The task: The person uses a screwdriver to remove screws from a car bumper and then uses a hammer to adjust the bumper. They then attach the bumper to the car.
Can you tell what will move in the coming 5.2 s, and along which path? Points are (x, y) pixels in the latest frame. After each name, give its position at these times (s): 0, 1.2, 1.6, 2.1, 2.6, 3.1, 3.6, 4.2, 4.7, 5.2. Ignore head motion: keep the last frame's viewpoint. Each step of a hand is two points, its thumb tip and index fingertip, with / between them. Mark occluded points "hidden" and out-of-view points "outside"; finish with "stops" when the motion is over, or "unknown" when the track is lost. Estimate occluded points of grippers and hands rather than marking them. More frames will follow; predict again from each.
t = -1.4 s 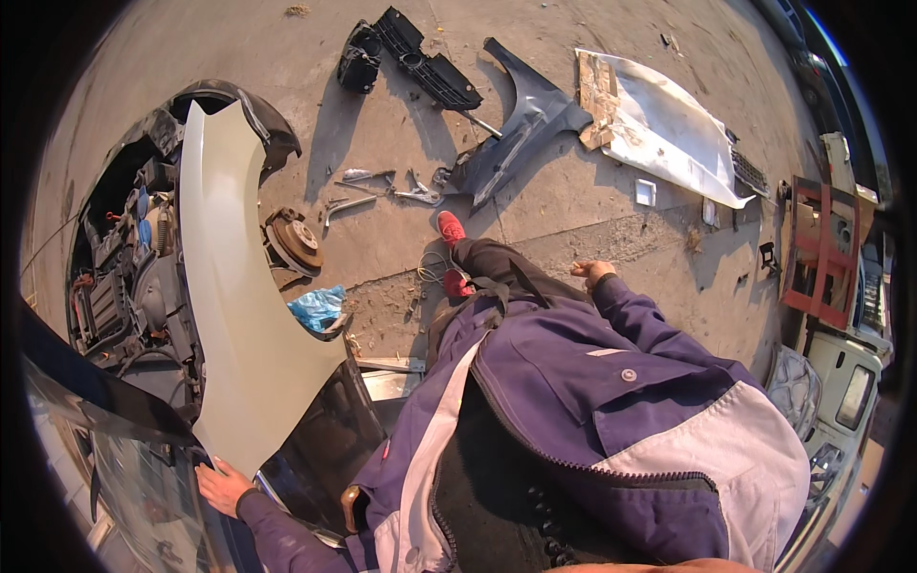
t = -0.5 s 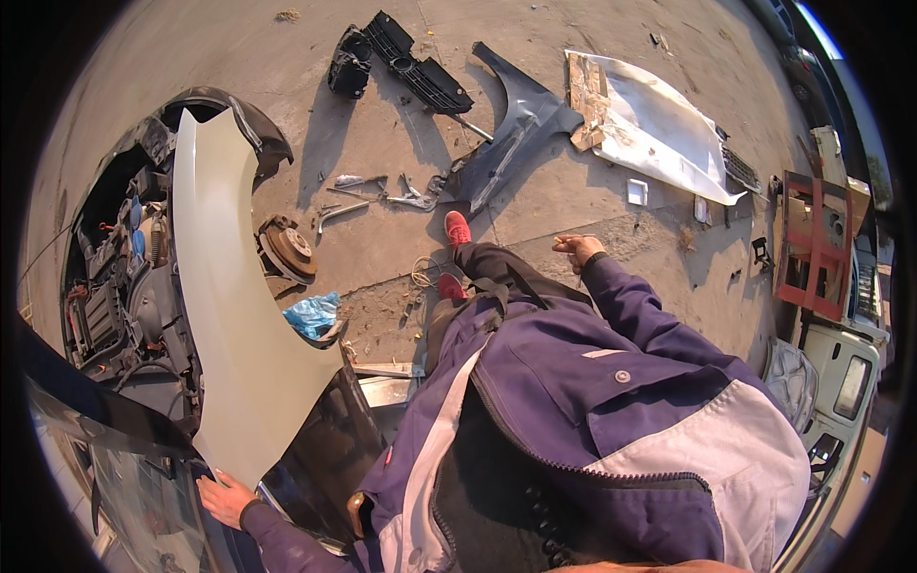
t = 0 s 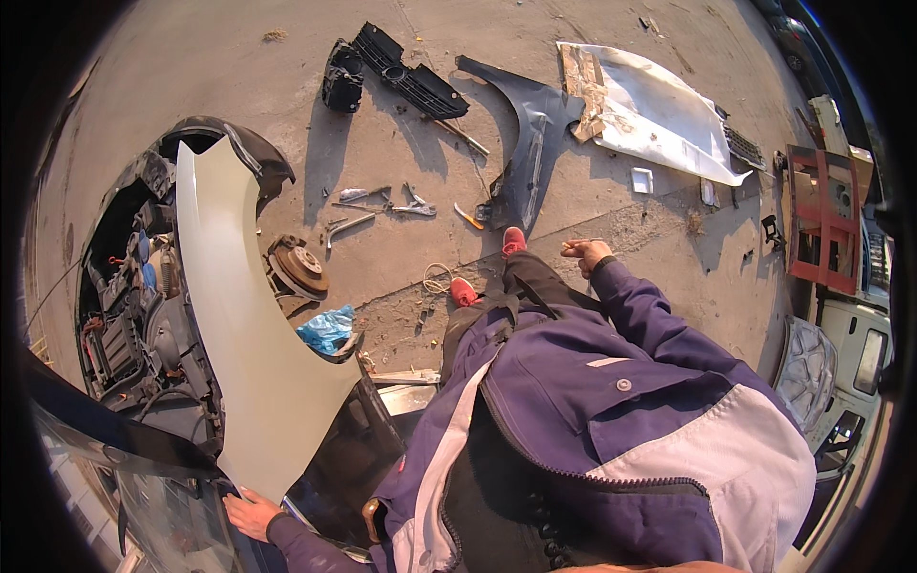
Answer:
small L-shaped metal wrench: (576, 246) (709, 279) (730, 235) (555, 177) (575, 201) (547, 174) (518, 152) (525, 167) (518, 199) (487, 234)
left hand: (239, 489)/(226, 495) (415, 390)/(405, 390) (396, 395)/(389, 397) (437, 381)/(429, 384) (416, 351)/(408, 352) (322, 296)/(314, 294) (376, 316)/(371, 320) (359, 299)/(356, 302) (353, 240)/(349, 241) (334, 240)/(329, 242)
right hand: (575, 244)/(565, 241) (737, 324)/(722, 343) (774, 243)/(771, 266) (543, 183)/(530, 187) (565, 201)/(566, 209) (536, 177)/(538, 184) (506, 155)/(511, 161) (515, 166)/(517, 175) (508, 194)/(511, 204) (478, 230)/(478, 236)

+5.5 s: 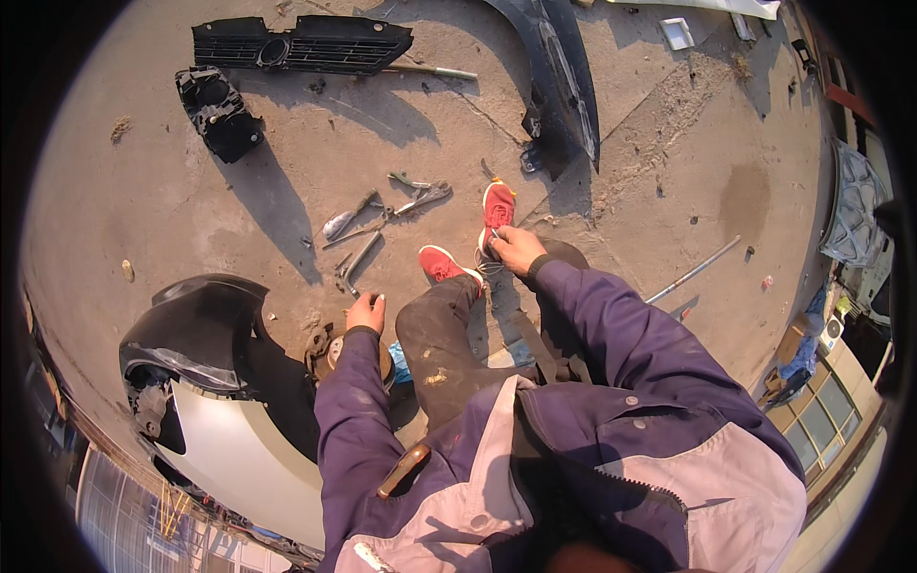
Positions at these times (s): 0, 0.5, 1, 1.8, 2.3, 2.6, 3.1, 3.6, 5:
dented dark gray car fender: (556, 64) (556, 64) (556, 64) (539, 63) (522, 70) (541, 70) (580, 13) outside (542, 140)
long flathead screwdriver: (355, 213) (366, 201) (357, 200) (343, 198) (403, 157) (459, 178) (452, 88) (449, 56) (513, 281)
small L-shaped metal wrench: (496, 233) hidden hidden (468, 193) (468, 193) (468, 193) (468, 193) (468, 193) hidden
left hand: (382, 295)/(376, 296) (360, 212)/(352, 205) (349, 208)/(341, 195) (353, 200)/(339, 196) (409, 162)/(404, 154) (462, 163)/(467, 147) (479, 90)/(454, 85) (492, 66)/(456, 54) (465, 181)/(467, 160)
right hand: (492, 240)/(497, 244) (461, 211)/(461, 210) (462, 199)/(461, 195) (543, 151)/(542, 162) (540, 122)/(518, 135) (564, 119)/(544, 130) (574, 85)/(539, 90) (445, 114)/(443, 84) (515, 273)/(503, 264)

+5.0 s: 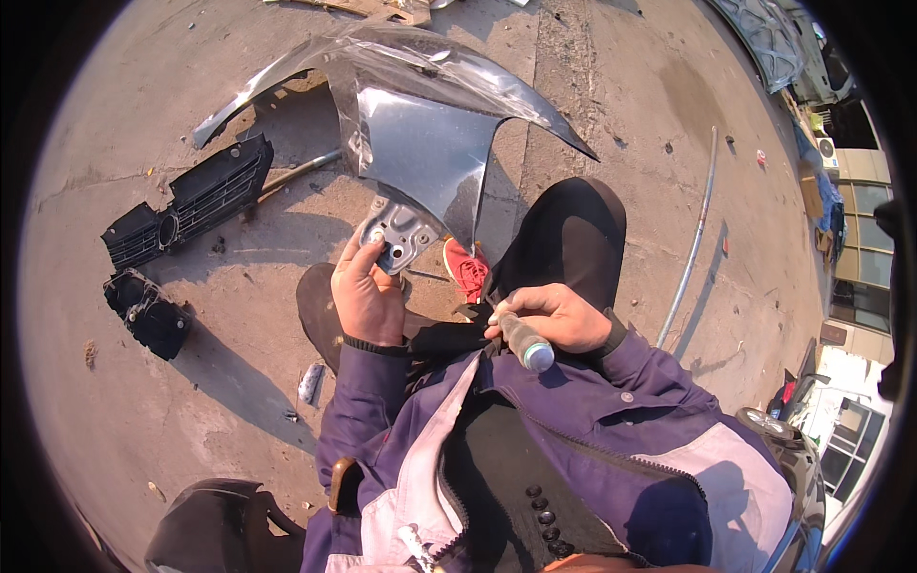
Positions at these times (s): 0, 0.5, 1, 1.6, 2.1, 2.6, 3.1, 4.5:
dented dark gray car fender: (408, 103) (413, 126) stops
long flathead screwdriver: (519, 332) (561, 320) (536, 320) (518, 307) (514, 303) (508, 310) (527, 276) (467, 203)
left hand: (374, 240)/(367, 217) (394, 254)/(403, 238) (419, 252)/(433, 245) (431, 251)/(443, 248) (432, 251)/(442, 250) (427, 251)/(443, 250) (425, 249)/(444, 246) (426, 248)/(439, 242)
right hand: (517, 322)/(493, 319) (582, 357)/(554, 307) (574, 356)/(546, 316) (558, 340)/(534, 307) (552, 343)/(528, 304) (539, 339)/(520, 310) (570, 302)/(543, 270) (493, 185)/(469, 174)

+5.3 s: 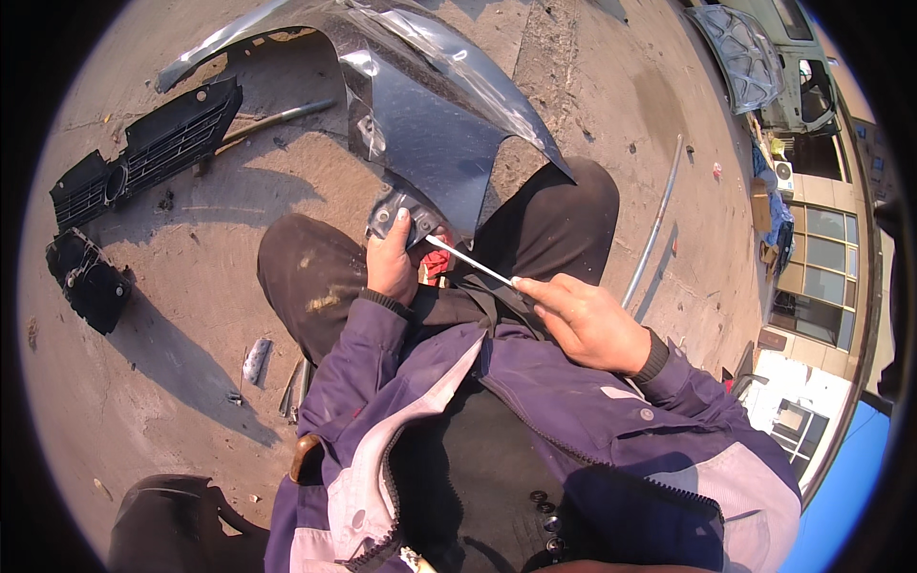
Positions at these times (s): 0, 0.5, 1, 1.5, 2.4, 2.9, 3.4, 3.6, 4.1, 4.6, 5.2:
long flathead screwdriver: (504, 281) (503, 277) (492, 282) (501, 280) (503, 270) (507, 261) (507, 270) (507, 269) (503, 272) (493, 276) (501, 274)
right hand: (544, 312)/(522, 280) (537, 307)/(519, 276) (522, 309)/(503, 278) (528, 310)/(512, 278) (537, 308)/(514, 275) (539, 285)/(518, 262) (540, 296)/(520, 270) (539, 295)/(519, 270) (537, 297)/(517, 272) (523, 305)/(504, 278) (532, 302)/(515, 276)

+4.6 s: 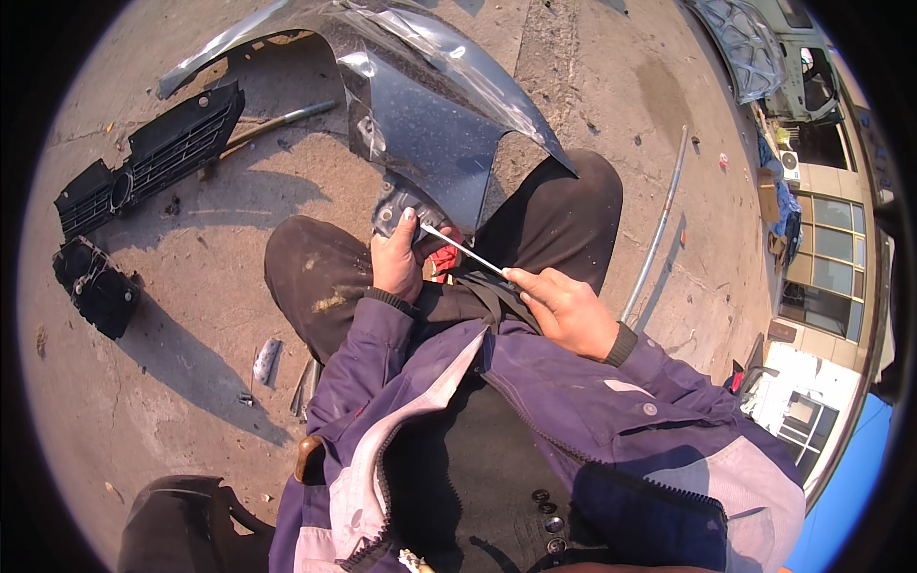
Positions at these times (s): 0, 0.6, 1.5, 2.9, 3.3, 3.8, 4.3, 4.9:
long flathead screwdriver: (499, 271) (506, 269) (496, 289) (439, 163) (433, 157) (442, 159) (443, 156) (449, 167)
left hand: (408, 211)/(417, 210) (405, 209)/(411, 204) (363, 194)/(390, 186) (369, 190)/(390, 178) (357, 192)/(390, 179) (366, 190)/(389, 178) stops
right hand: (529, 299)/(509, 273) (538, 296)/(520, 270) (535, 311)/(513, 283) (496, 167)/(448, 157) (494, 157)/(451, 146) (507, 153)/(461, 147) (497, 147)/(459, 143) (512, 166)/(469, 156)

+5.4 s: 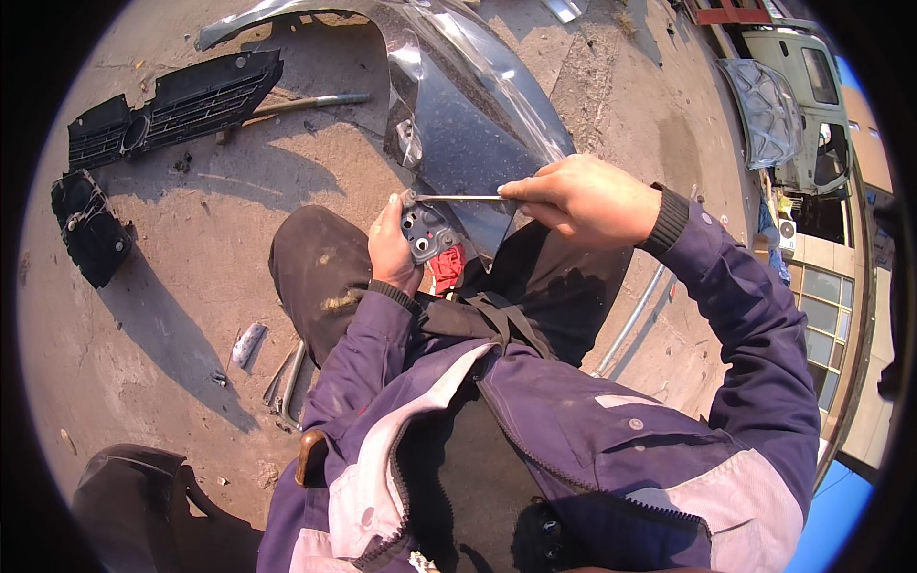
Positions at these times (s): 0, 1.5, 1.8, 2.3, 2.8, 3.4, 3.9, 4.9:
dented dark gray car fender: (451, 89) (443, 50) outside (339, 91) (165, 122) (197, 159) (195, 149) (189, 148)
long flathead screwdriver: (496, 198) (624, 14) hidden hidden (100, 296) (398, 116) (379, 167) (379, 167)
hammer with wood and metal handle: (298, 105) (298, 105) (298, 105) (298, 105) (298, 105) (298, 105) (298, 101) (351, 221)
left hand: (395, 199)/(416, 192) (396, 177)/(406, 153) (407, 122)/(418, 89) (291, 198)/(305, 146) (265, 232)/(262, 230) (266, 226)/(276, 219) (271, 233)/(283, 233) (254, 237)/(269, 238)
right hand: (529, 212)/(507, 194) (594, 77)/(594, 81) outside (232, 7)/outside (159, 264)/(158, 248) (428, 119)/(430, 117) (355, 116)/(354, 102) (379, 245)/(384, 248)

